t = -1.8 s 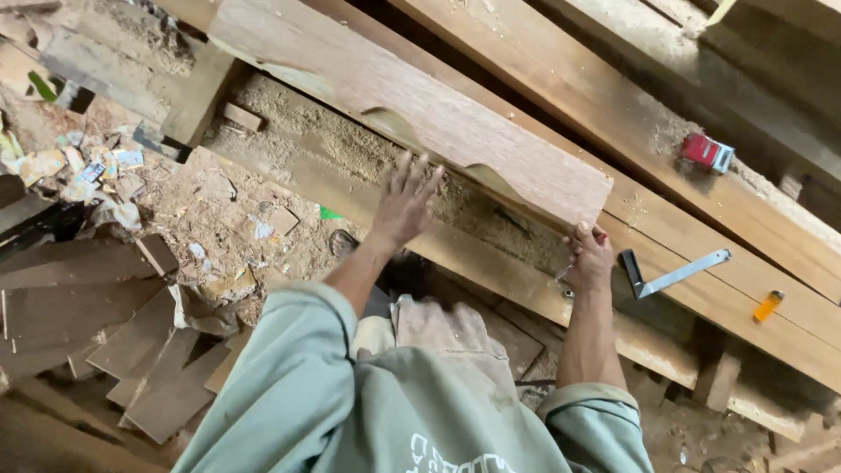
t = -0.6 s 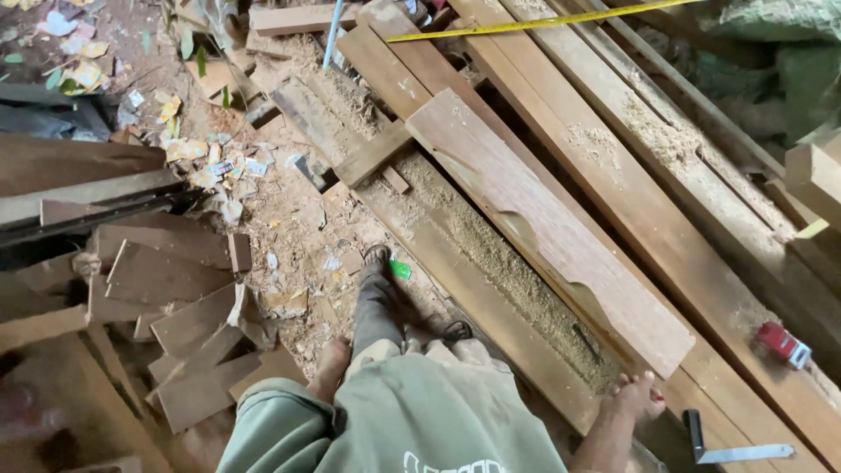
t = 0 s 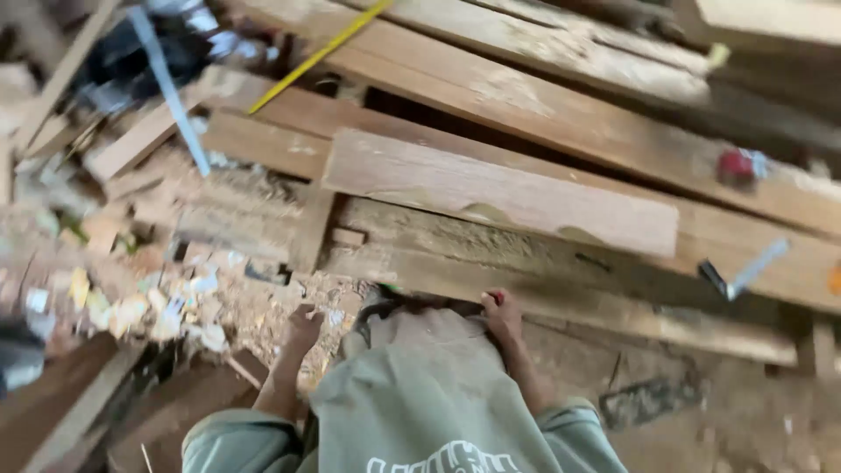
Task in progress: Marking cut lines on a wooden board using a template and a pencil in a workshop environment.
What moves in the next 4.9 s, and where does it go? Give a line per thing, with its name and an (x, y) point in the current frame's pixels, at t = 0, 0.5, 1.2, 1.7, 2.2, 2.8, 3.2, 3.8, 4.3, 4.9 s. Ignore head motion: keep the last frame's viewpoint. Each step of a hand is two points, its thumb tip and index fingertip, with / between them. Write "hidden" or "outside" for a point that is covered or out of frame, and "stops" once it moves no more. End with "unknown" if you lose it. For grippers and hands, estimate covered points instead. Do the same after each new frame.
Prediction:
pencil with red cap: (497, 298) (548, 324) (656, 304) (660, 273) (665, 278) (668, 276) (669, 279) (666, 276) (675, 263) (660, 253)
left hand: (328, 316)/(318, 309) (408, 282)/(397, 277) (479, 312)/(464, 304) (518, 239)/(508, 209) (516, 227)/(509, 211) (512, 223)/(505, 209) (514, 224)/(507, 211) (532, 238)/(513, 212) (554, 242)/(561, 196) (545, 238)/(560, 192)
right hand: (483, 293)/(484, 292) (544, 317)/(543, 315) (656, 279)/(661, 279) (655, 243)/(658, 243) (655, 248)/(662, 245) (657, 249)/(666, 246) (661, 252)/(663, 247) (657, 249)/(663, 245) (657, 251)/(668, 244) (630, 248)/(669, 230)

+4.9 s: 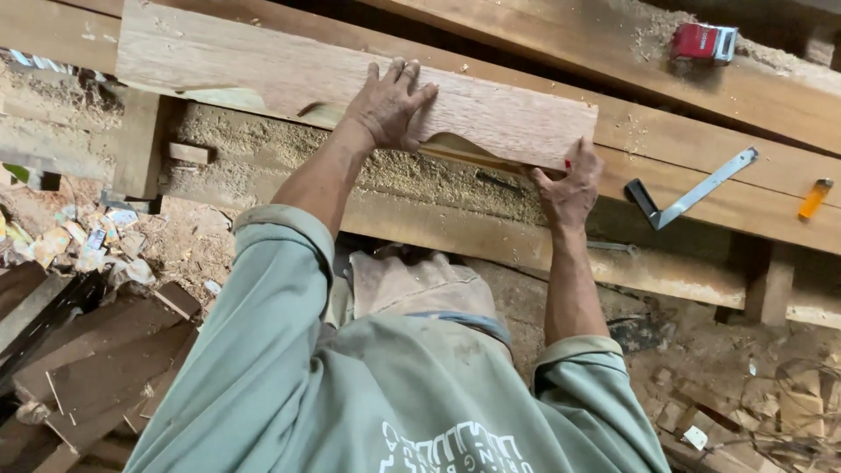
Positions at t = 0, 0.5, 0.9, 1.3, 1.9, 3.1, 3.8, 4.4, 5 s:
pale wooden template with wavy edge: (355, 88) (358, 89) (360, 92) (360, 84) (403, 97) stops
pencil with red cap: (568, 168) (570, 170) (570, 171) (569, 166) (557, 227) (364, 278) (378, 329) (470, 165) (476, 156)
left hand: (420, 151)/(435, 86) (424, 152)/(434, 86) (434, 146)/(434, 84) (429, 145)/(433, 83) (407, 146)/(433, 87) (400, 153)/(434, 87) (406, 152)/(438, 84) (397, 143)/(435, 78) (398, 143)/(439, 75)
right hand: (528, 162)/(585, 138) (529, 164)/(575, 145) (528, 166)/(577, 141) (533, 162)/(577, 138) (527, 212)/(571, 195) (362, 273)/(369, 274) (372, 317)/(376, 320) (475, 141)/(486, 163) (484, 139)/(490, 155)

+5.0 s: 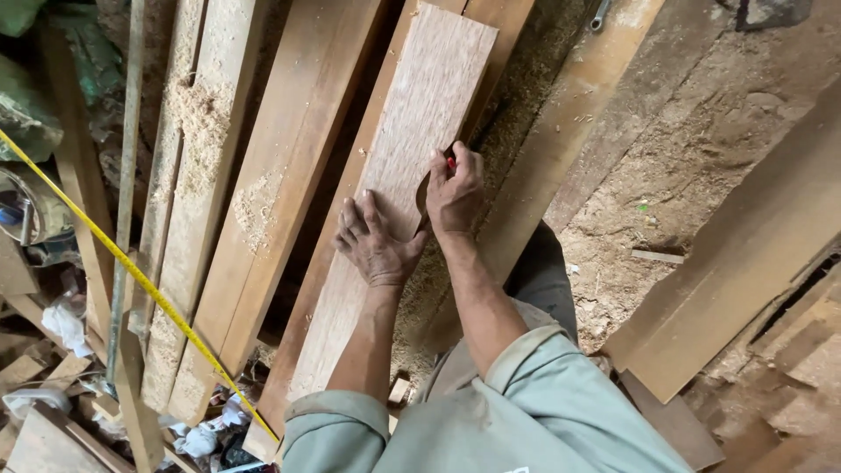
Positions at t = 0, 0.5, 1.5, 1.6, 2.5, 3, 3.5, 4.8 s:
pencil with red cap: (451, 162) (455, 157) (450, 156) (451, 156) (451, 153) (453, 156) (459, 199) (507, 232)
left hand: (422, 236)/(365, 191) (421, 234)/(365, 192) (391, 138)/(373, 139) (390, 136)/(373, 138) (391, 136)/(376, 141) (390, 137)/(374, 140) (392, 142)/(365, 129) (426, 240)/(378, 191)
right hand: (435, 152)/(453, 144) (436, 152)/(455, 140) (430, 152)/(453, 140) (430, 153)/(453, 141) (431, 154)/(452, 143) (430, 153)/(452, 143) (435, 202)/(444, 189) (500, 214)/(487, 217)

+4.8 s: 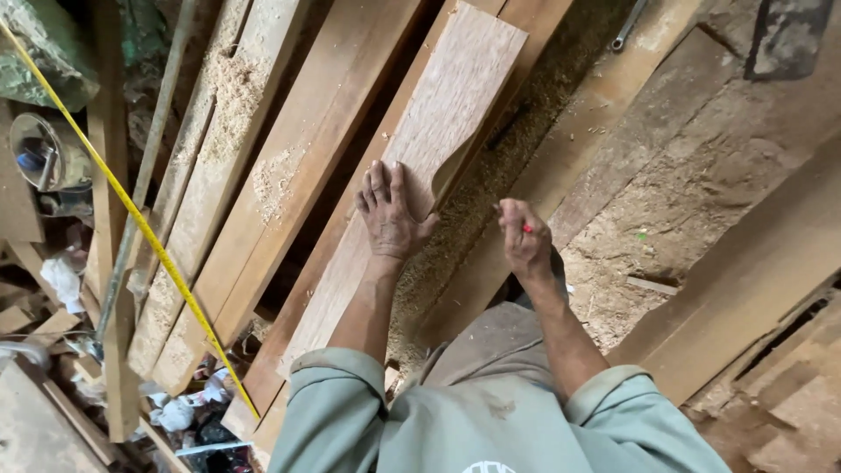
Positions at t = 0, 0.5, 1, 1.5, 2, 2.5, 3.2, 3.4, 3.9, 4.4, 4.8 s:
pencil with red cap: (515, 219) (477, 179) (472, 175) (470, 175) (471, 178) (477, 175) (465, 191) (460, 198) (469, 196) (463, 204) (495, 168)
right hand: (511, 199)/(497, 205) (467, 178)/(475, 162) (461, 172)/(470, 157) (458, 171)/(466, 156) (459, 173)/(464, 161) (469, 169)/(470, 158) (454, 185)/(451, 177) (451, 192)/(448, 184) (456, 193)/(450, 191) (453, 201)/(447, 198) (488, 162)/(488, 151)

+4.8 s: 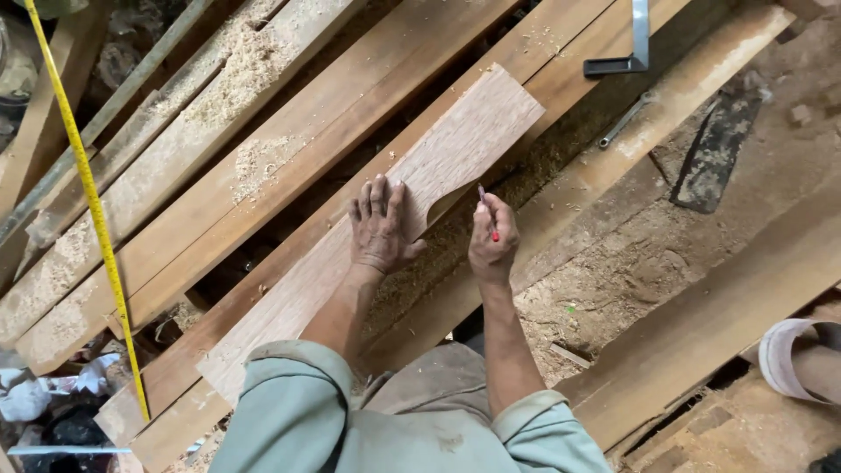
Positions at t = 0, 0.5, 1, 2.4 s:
pencil with red cap: (488, 213) (479, 214) (464, 221) (484, 214)
right hand: (484, 206)/(485, 197) (475, 206)/(476, 197) (461, 216)/(458, 206) (480, 210)/(482, 200)

